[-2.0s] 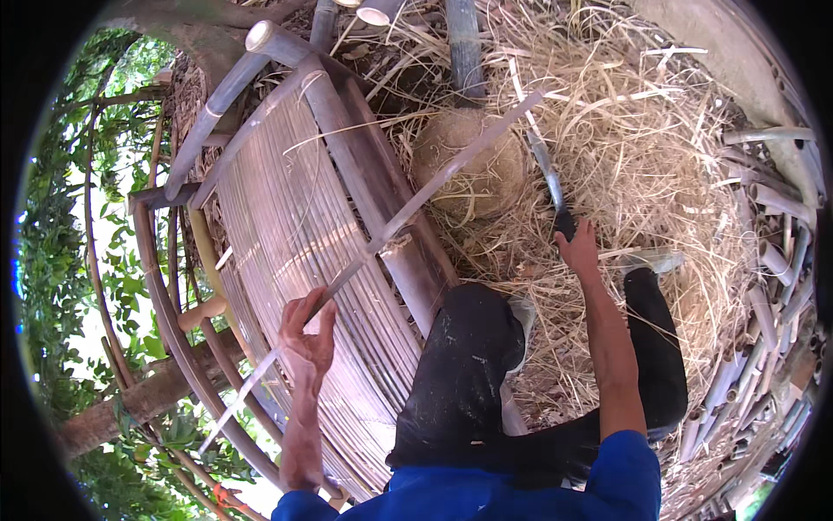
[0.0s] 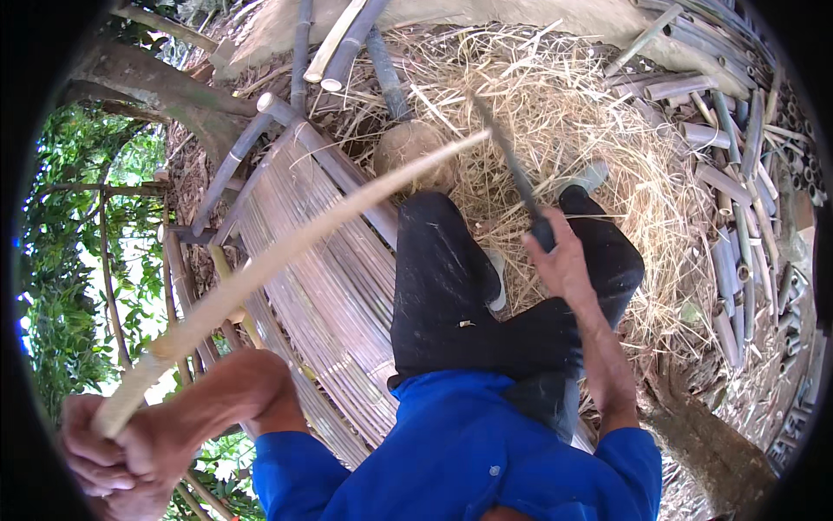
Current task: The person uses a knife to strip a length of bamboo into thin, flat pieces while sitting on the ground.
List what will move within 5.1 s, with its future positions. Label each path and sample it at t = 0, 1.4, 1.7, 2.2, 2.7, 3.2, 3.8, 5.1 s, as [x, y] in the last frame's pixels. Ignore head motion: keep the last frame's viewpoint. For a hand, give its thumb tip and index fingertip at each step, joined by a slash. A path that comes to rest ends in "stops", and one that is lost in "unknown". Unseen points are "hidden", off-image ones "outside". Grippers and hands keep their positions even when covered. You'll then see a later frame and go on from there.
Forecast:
long thin bamboo strip: [247, 280] [336, 326] [342, 313] [336, 326] [347, 312] [305, 249] [248, 259] [290, 218]
machete with dark handle: [515, 172] [342, 264] [273, 336] [366, 247] [306, 342] [482, 237] [446, 198] [439, 173]
right hand: [528, 238]/[539, 212] [421, 318]/[436, 292] [416, 356]/[424, 321] [434, 298]/[450, 284] [424, 353]/[429, 339] [478, 248]/[491, 235] [456, 220]/[469, 210] [448, 193]/[455, 181]

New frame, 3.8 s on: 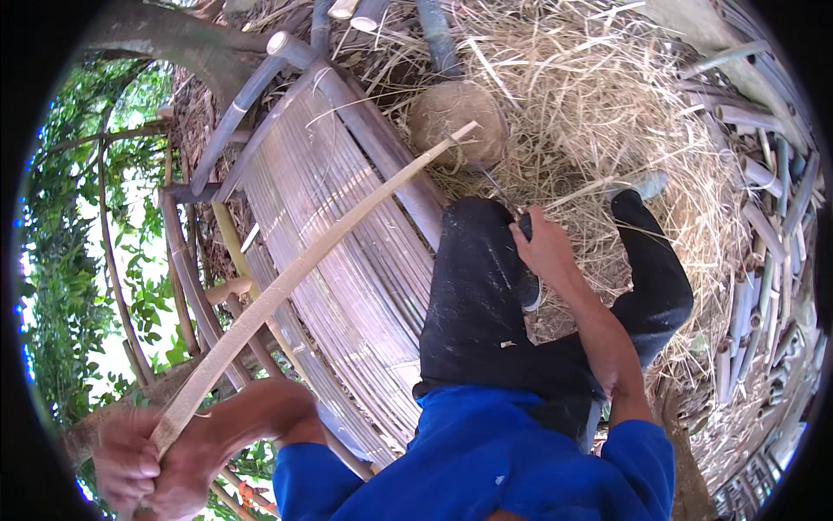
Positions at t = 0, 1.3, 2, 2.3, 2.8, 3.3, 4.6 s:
long thin bamboo strip: [267, 303] [319, 254] [305, 288] [305, 287] [304, 264] [310, 257] [290, 254]
machete with dark handle: [504, 198] [500, 165] [309, 209] [309, 264] [433, 162] [419, 178] [456, 152]
right hand: [513, 228]/[528, 216] [508, 193]/[517, 178] [427, 280]/[437, 256] [418, 292]/[426, 280] [457, 201]/[466, 189] [451, 207]/[454, 195] [486, 203]/[498, 198]

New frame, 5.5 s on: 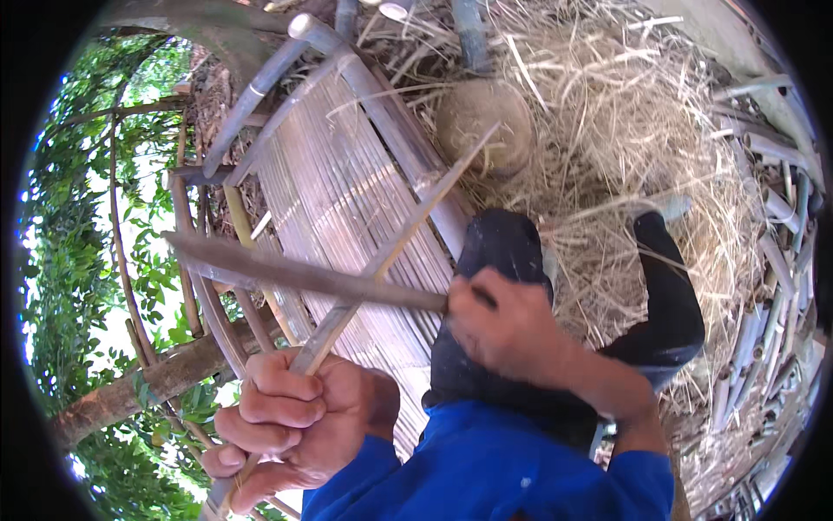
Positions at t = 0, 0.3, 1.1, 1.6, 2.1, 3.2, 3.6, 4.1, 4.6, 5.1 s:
long thin bamboo strip: [336, 320] [337, 299] [361, 251] [335, 254] [309, 312] [336, 263] [348, 234] [318, 252] [331, 318] [324, 316]
machete with dark handle: [338, 283] [355, 255] [484, 146] [520, 152] [326, 278] [433, 179] [446, 145] [524, 159] [337, 291] [445, 184]
left hand: [240, 513]/[247, 464] [226, 503]/[239, 457] [193, 490]/[221, 445] [155, 453]/[155, 418] [205, 499]/[165, 433] [180, 460]/[183, 425] [159, 440]/[168, 411] [146, 434]/[149, 403] outside/[236, 464] [231, 512]/[224, 450]
right hand: [466, 291]/[464, 278] [469, 268]/[473, 256] [516, 181]/[517, 170] [530, 179]/[533, 164] [445, 316]/[443, 300] [474, 219]/[476, 208] [496, 182]/[499, 175] [537, 186]/[541, 170] [461, 308]/[471, 290] [504, 239]/[507, 233]

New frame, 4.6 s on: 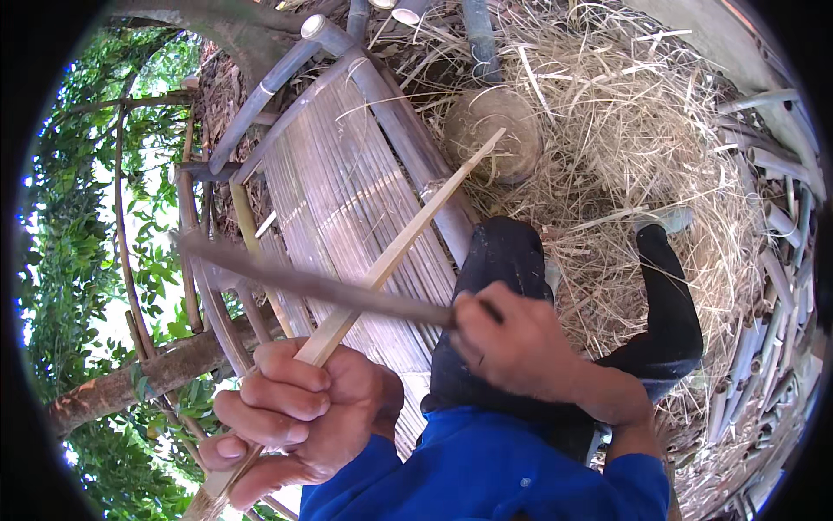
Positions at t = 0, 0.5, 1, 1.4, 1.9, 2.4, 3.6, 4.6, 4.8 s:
long thin bamboo strip: [341, 322] [334, 319] [361, 296] [376, 262] [304, 114] outside [556, 314] [551, 314] [537, 332]
machete with dark handle: [345, 294] [454, 195] [463, 178] [514, 161] [546, 151] [712, 187] [625, 227] [514, 340] [589, 278]
left hand: [243, 514]/[244, 457] [234, 504]/[231, 444] [238, 504]/[240, 452] [208, 483]/[227, 452] [369, 110]/[357, 108] [407, 88]/[412, 33] [523, 353]/[540, 345] [512, 376]/[526, 357] [500, 395]/[513, 374]
right hand: [464, 317]/[474, 299] [508, 251]/[511, 244] [505, 218]/[510, 210] [533, 192]/[534, 179] [561, 190]/[571, 187] [689, 244]/[688, 255] [611, 303]/[631, 305] [536, 370]/[577, 355] [604, 313]/[631, 306]

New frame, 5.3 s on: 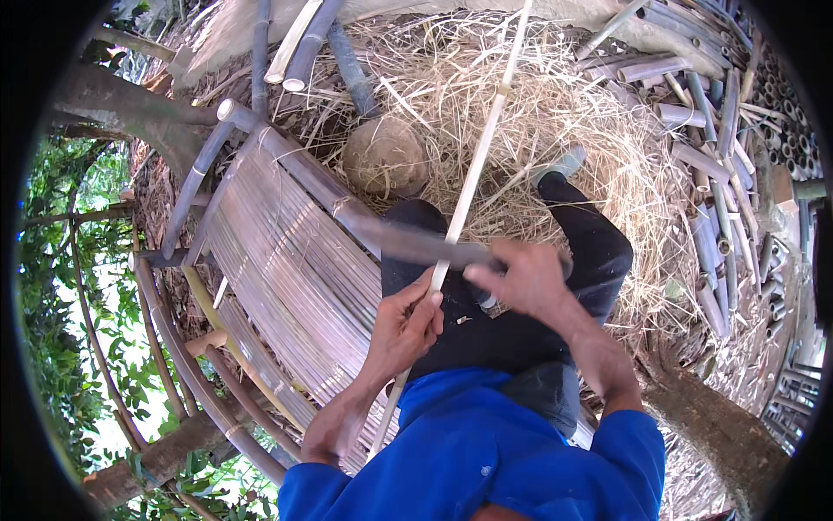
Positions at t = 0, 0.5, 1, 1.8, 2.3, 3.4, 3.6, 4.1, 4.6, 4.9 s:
long thin bamboo strip: [453, 232] [442, 261] [440, 255] [458, 264] [455, 236] [434, 245] [448, 248] [451, 260] [442, 243] [445, 240]
machete with dark handle: [445, 250] [506, 152] [435, 291] [537, 177] [511, 150] [461, 222] [501, 182] [540, 133] [468, 189] [470, 190]
left hand: [436, 297]/[448, 283] [437, 335]/[436, 311] [440, 303]/[442, 275] [403, 374]/[409, 354] [440, 283]/[448, 276] [416, 315]/[422, 307] [407, 347]/[413, 340] [404, 354]/[412, 346] [426, 292]/[441, 290] [426, 304]/[438, 300]
right hand: [471, 270]/[504, 261] [532, 176]/[552, 186] [467, 295]/[494, 282] [552, 165]/[548, 180] [506, 192]/[509, 199] [478, 246]/[506, 244] [503, 208]/[521, 211] [554, 162]/[558, 171] [480, 236]/[495, 240] [483, 240]/[500, 243]

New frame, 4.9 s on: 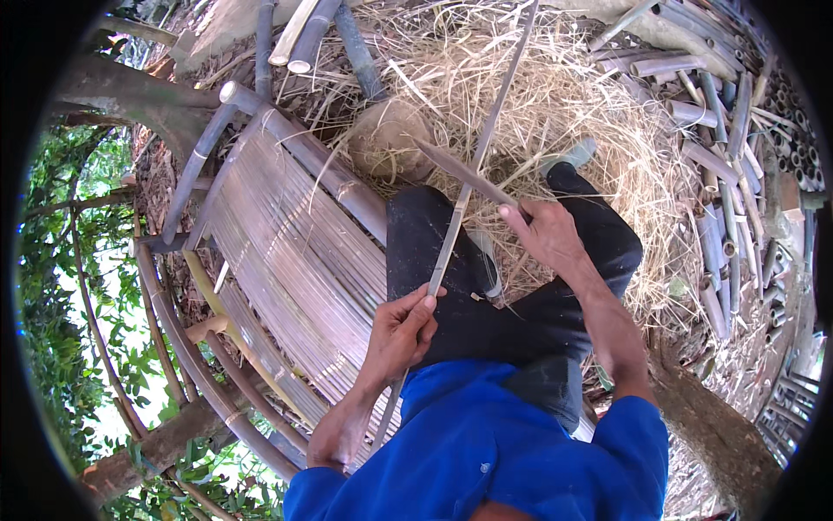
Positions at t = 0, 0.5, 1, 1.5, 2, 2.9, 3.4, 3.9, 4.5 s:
long thin bamboo strip: [452, 234] [447, 214] [449, 238] [471, 254] [474, 217] [465, 235] [450, 236] [443, 237] [441, 265]
machete with dark handle: [478, 184] [443, 227] [465, 224] [605, 105] [451, 229] [480, 207] [476, 207] [493, 174] [548, 109]
left hand: [430, 300]/[443, 296] [431, 285]/[445, 283] [427, 311]/[440, 308] [408, 398]/[415, 389] [441, 321]/[452, 302] [434, 300]/[449, 288] [419, 315]/[436, 306] [391, 359]/[394, 348] [371, 390]/[365, 371]
right hand: [490, 235]/[507, 238] [471, 262]/[502, 257] [485, 242]/[513, 243] [595, 141]/[612, 144] [481, 252]/[510, 245] [499, 235]/[522, 236] [498, 228]/[523, 221] [513, 194]/[533, 197] [555, 138]/[571, 146]

